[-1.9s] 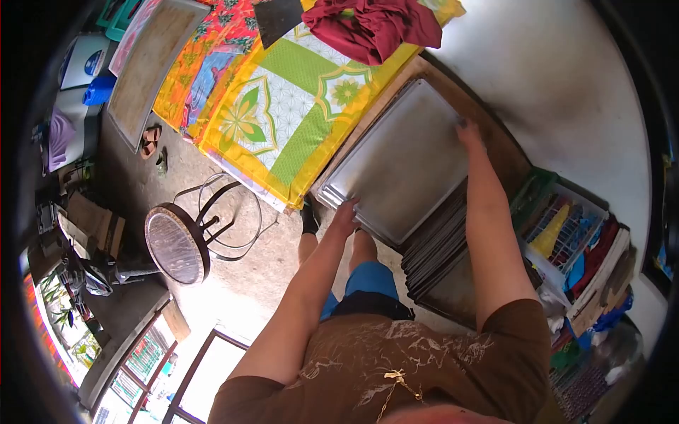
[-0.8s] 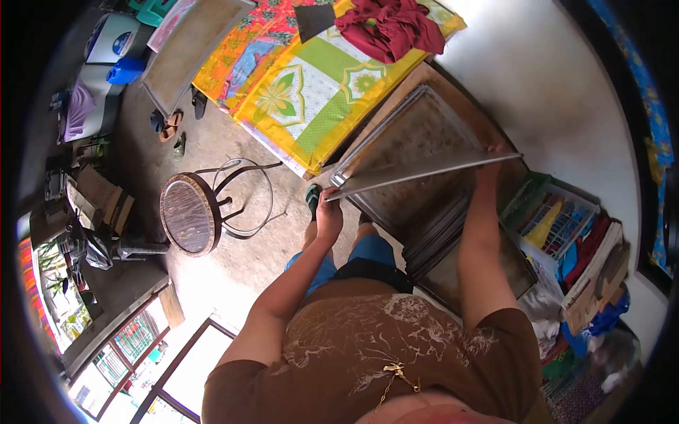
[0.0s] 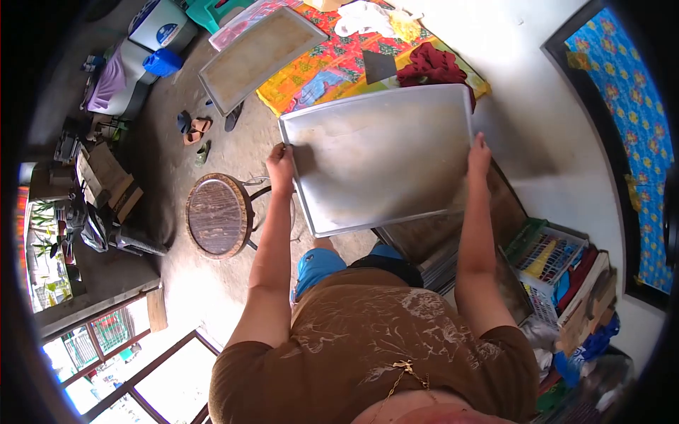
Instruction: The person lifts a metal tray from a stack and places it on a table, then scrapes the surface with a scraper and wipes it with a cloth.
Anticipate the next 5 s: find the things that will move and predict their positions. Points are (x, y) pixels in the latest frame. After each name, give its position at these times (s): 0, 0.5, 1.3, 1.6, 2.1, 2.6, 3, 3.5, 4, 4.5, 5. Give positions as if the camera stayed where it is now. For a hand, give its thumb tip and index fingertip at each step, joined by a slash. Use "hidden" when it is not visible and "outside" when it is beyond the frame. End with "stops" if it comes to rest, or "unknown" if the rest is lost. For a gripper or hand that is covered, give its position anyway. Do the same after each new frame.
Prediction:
rectangular metal baking tray: (379, 157) (293, 132) (307, 119) (316, 112) (315, 110) (313, 111) (312, 112) (312, 110) (313, 108) (317, 109) (319, 110)
flat metal scraper with dark handle: (379, 66) (379, 66) (389, 64) (378, 58) (360, 53) (363, 51) (352, 56) (365, 64) (374, 79) (335, 89) (303, 102)
left hand: (290, 147)/(290, 144) (229, 136)/(230, 133) (238, 127)/(240, 126) (250, 122)/(250, 121) (263, 136)/(250, 127) (257, 138)/(250, 129) (257, 141)/(252, 132) (259, 148)/(256, 140) stops
right hand: (478, 132)/(475, 139) (361, 91)/(370, 93) (393, 52)/(411, 53) (375, 43)/(399, 42) (358, 57)/(362, 45) (361, 55)/(363, 44) (349, 59)/(351, 48) (362, 71)/(365, 58) (373, 86)/(380, 74) (334, 95)/(337, 84) (305, 111)/(307, 98)

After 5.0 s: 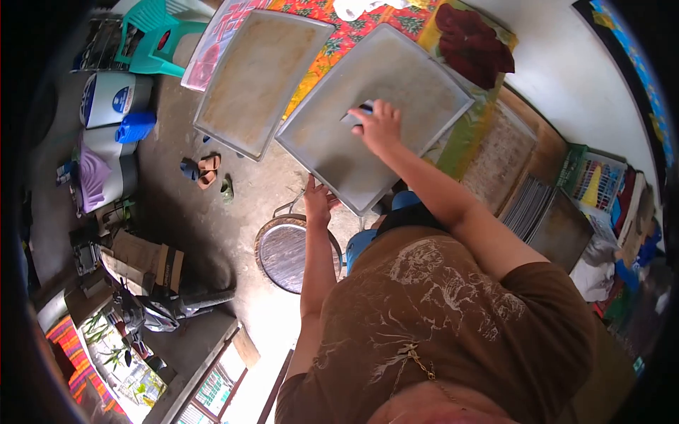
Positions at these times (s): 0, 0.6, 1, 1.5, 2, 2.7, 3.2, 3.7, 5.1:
flat metal scraper with dark handle: (355, 116) (440, 83) (410, 101) (387, 115) (428, 80) (419, 54) (414, 38) (359, 57) (332, 114)
right hand: (363, 126)/(360, 110) (439, 96)/(442, 73) (409, 115)/(408, 93) (385, 129)/(388, 105) (429, 87)/(432, 71) (413, 70)/(411, 55) (413, 44)/(416, 30) (361, 66)/(355, 51) (339, 123)/(327, 109)

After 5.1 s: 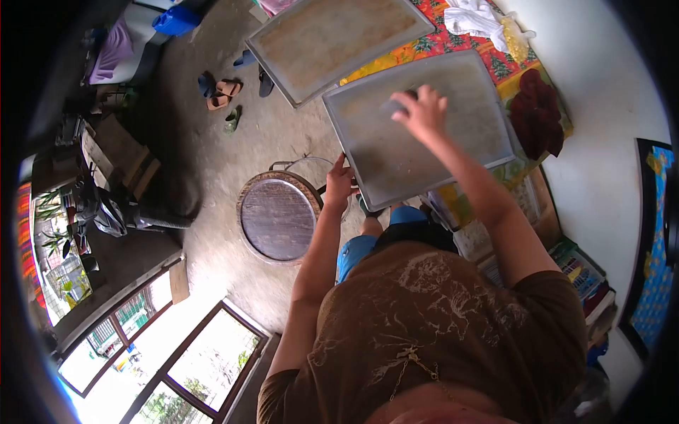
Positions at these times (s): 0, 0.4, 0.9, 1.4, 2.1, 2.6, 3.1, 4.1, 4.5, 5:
flat metal scraper with dark handle: (398, 104) (404, 116) (425, 93) (396, 79) (355, 97) (359, 105) (369, 102) (494, 103) (485, 92) (475, 65)
left hand: (354, 170)/(346, 154) (360, 186)/(354, 168) (359, 186)/(352, 168) (357, 184)/(349, 164) (361, 184)/(354, 164) (357, 179)/(352, 159) stops
right hand: (399, 115)/(397, 97) (402, 130)/(398, 114) (423, 104)/(423, 86) (392, 93)/(388, 76) (363, 110)/(350, 97) (367, 119)/(353, 107) (373, 115)/(364, 101) (492, 113)/(499, 97) (478, 97)/(487, 87) (472, 72)/(476, 59)

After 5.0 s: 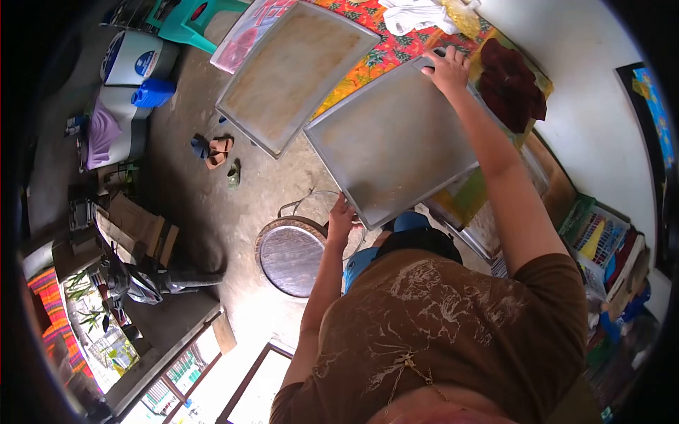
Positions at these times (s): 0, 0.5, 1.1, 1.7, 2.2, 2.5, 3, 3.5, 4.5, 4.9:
rectangular metal baking tray: (399, 136) (396, 141) (396, 137) (396, 139) (397, 138) (400, 136) (407, 132) (406, 137) (423, 134) (421, 132)
flat metal scraper with dark handle: (428, 60) (401, 60) (362, 77) (326, 109) (336, 140) (418, 123) (426, 135) (419, 147) (433, 135) (472, 108)
left hand: (354, 206)/(343, 191) (358, 209)/(349, 194) (358, 211)/(349, 193) (357, 212)/(346, 194) (357, 211)/(347, 192) (356, 207)/(345, 189) (360, 199)/(352, 179) (361, 204)/(350, 182) (387, 227)/(366, 209) (387, 226)/(367, 209)
right hand: (427, 69)/(427, 54) (403, 67)/(394, 53) (368, 87)/(356, 75) (334, 120)/(323, 108) (340, 154)/(333, 141) (411, 134)/(416, 113) (429, 147)/(435, 126) (416, 161)/(423, 142) (431, 147)/(439, 126) (466, 121)/(474, 102)

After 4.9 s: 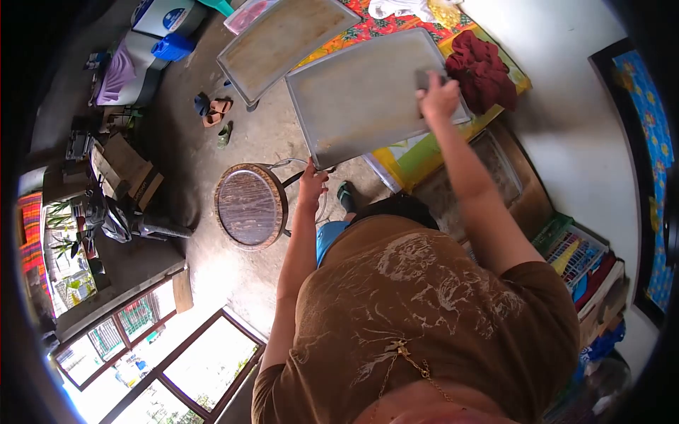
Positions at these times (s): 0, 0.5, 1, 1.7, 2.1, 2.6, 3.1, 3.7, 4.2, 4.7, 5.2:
flat metal scraper with dark handle: (426, 79) (452, 76) (423, 83) (376, 101) (387, 99) (433, 82) (423, 59) (403, 61) (363, 63) (324, 99) (310, 87)
right hand: (420, 91)/(430, 74) (446, 87)/(459, 68) (414, 91)/(431, 76) (376, 114)/(384, 90) (384, 107)/(396, 90) (428, 97)/(435, 75) (421, 70)/(428, 50) (398, 74)/(407, 54) (360, 76)/(365, 55) (328, 112)/(325, 86) (320, 95)/(305, 76)

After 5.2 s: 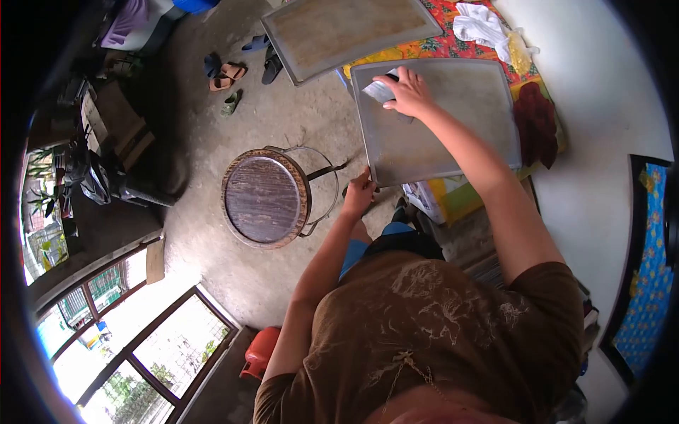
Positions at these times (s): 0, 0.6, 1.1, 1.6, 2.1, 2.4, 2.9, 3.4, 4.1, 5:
flat metal scraper with dark handle: (381, 89) (384, 95) (393, 126) (391, 159) (418, 145) (390, 163) (390, 162) (402, 148) (393, 167) (379, 116)
left hand: (374, 183)/(369, 165) (374, 184)/(368, 165) (373, 183)/(368, 163) (372, 180)/(369, 161) (367, 191)/(366, 172) (365, 193)/(362, 171) (361, 191)/(359, 170) (358, 191)/(356, 173) (364, 187)/(364, 169) (367, 180)/(369, 172)
right hand: (389, 102)/(379, 75) (393, 109)/(379, 86) (404, 139)/(386, 125) (404, 167)/(387, 155) (425, 158)/(414, 140) (402, 173)/(387, 163) (400, 168)/(387, 158) (406, 155)/(396, 147) (399, 176)/(392, 159) (382, 122)/(389, 106)

